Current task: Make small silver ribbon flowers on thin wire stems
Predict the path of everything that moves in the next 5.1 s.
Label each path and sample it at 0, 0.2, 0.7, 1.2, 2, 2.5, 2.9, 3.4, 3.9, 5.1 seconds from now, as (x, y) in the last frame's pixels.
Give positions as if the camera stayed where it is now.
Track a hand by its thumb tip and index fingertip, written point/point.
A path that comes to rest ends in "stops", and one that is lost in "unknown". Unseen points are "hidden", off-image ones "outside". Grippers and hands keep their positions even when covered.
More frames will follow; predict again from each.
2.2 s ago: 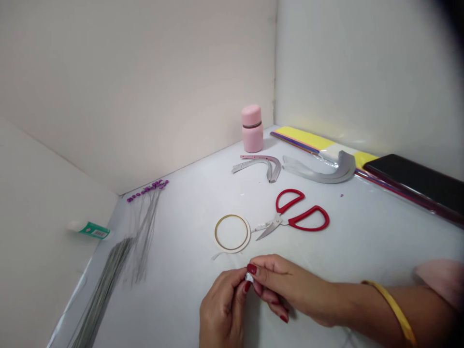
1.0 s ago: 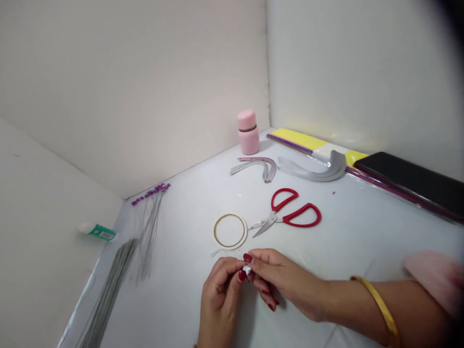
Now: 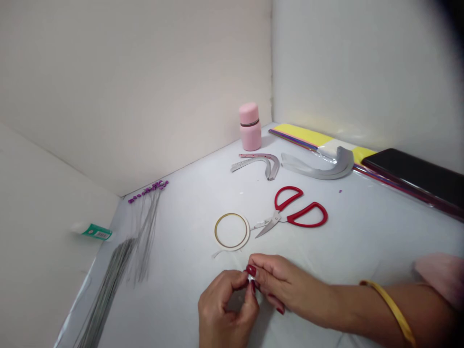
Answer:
left hand: (246, 285)/(254, 284) (248, 283)/(253, 288) (249, 283)/(250, 280) (242, 285)/(252, 274) (247, 282)/(252, 286) (243, 284)/(254, 274) (243, 276)/(255, 278) (239, 274)/(250, 275) (244, 283)/(251, 272) (244, 284)/(247, 270)

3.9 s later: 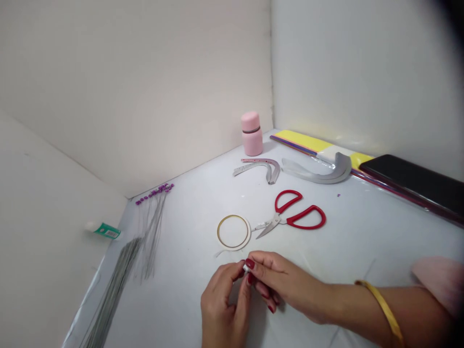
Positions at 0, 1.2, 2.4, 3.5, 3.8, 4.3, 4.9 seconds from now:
left hand: (244, 278)/(251, 269) (244, 280)/(247, 267) (245, 281)/(252, 285) (244, 279)/(248, 287) (245, 279)/(247, 267) (245, 282)/(252, 275) (246, 278)/(249, 287)

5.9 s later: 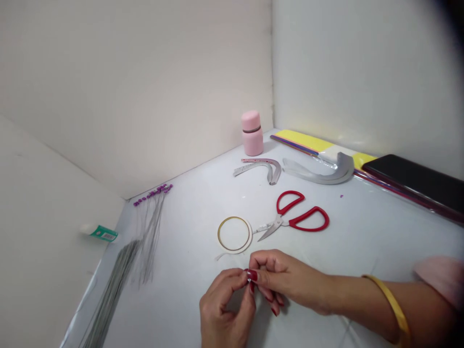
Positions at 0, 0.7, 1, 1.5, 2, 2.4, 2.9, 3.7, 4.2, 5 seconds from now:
small silver ribbon flower: (249, 280) (250, 279) (248, 277) (246, 272) (247, 271) (247, 273) (248, 275) (245, 270) (248, 274) (245, 268)
left hand: (247, 286)/(255, 281) (249, 287)/(256, 283) (249, 282)/(254, 281) (243, 281)/(248, 272) (243, 282)/(246, 272) (243, 281)/(246, 273) (243, 282)/(247, 276) (239, 278)/(244, 271) (239, 283)/(248, 275) (241, 277)/(243, 274)
right hand: (247, 273)/(257, 285) (247, 268)/(257, 286) (246, 270)/(255, 286) (247, 273)/(250, 279) (251, 275)/(242, 276) (253, 276)/(243, 281) (256, 275)/(248, 285) (254, 271)/(242, 273) (254, 272)/(246, 279) (253, 269)/(249, 275)

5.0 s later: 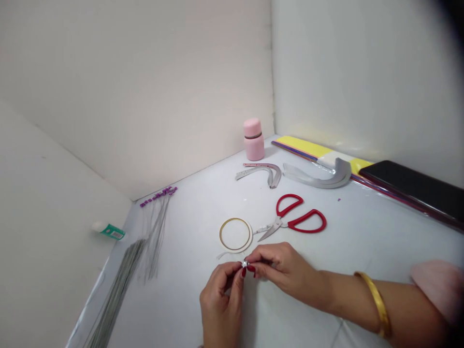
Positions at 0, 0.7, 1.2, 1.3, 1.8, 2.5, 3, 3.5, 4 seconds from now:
small silver ribbon flower: (244, 264) (244, 266) (246, 267) (246, 268) (246, 269) (249, 276) (247, 273) (250, 276) (247, 267)
right hand: (252, 265)/(248, 271) (255, 265)/(242, 270) (253, 267)/(242, 268) (254, 268)/(243, 268) (256, 268)/(244, 271) (256, 276)/(248, 279) (256, 274)/(247, 278) (258, 275)/(250, 281) (255, 266)/(250, 270)

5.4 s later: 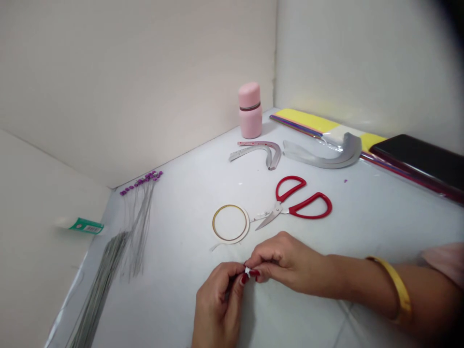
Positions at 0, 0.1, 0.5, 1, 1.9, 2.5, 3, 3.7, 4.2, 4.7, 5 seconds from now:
small silver ribbon flower: (247, 271) (248, 271) (244, 263) (245, 268) (243, 263) (243, 262) (243, 266) (240, 269) (244, 268) (245, 271) (249, 277)
left hand: (243, 277)/(252, 278) (244, 277)/(253, 279) (241, 269)/(245, 262) (240, 277)/(250, 275) (234, 276)/(244, 265) (235, 271)/(244, 264) (241, 276)/(248, 261) (244, 278)/(248, 267) (243, 276)/(246, 266) (240, 277)/(250, 272) (238, 283)/(250, 280)
right hand: (257, 269)/(250, 278) (257, 270)/(251, 279) (255, 262)/(246, 268) (255, 266)/(246, 273) (253, 264)/(241, 265) (252, 263)/(246, 267) (249, 268)/(244, 272) (243, 275)/(250, 280) (247, 268)/(250, 280) (247, 268)/(254, 281) (249, 274)/(258, 288)

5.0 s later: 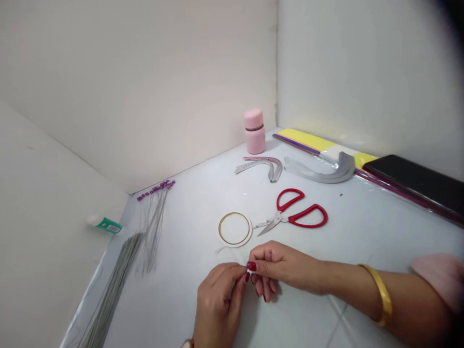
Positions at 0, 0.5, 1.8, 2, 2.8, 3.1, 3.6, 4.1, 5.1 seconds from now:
small silver ribbon flower: (249, 272) (252, 283) (248, 269) (247, 268) (246, 266) (247, 265) (243, 261) stops
left hand: (240, 277)/(251, 274) (247, 286)/(255, 293) (240, 274)/(245, 277) (240, 275)/(245, 271) (239, 273)/(246, 274) (240, 273)/(249, 274) (240, 268)/(245, 266) (240, 271)/(246, 267) (240, 266)/(247, 265)
right hand: (249, 266)/(257, 283) (249, 280)/(264, 292) (248, 263)/(253, 282) (253, 269)/(241, 268) (254, 267)/(245, 272) (259, 270)/(248, 275) (253, 261)/(240, 263) (253, 263)/(245, 267) (253, 261)/(243, 268)

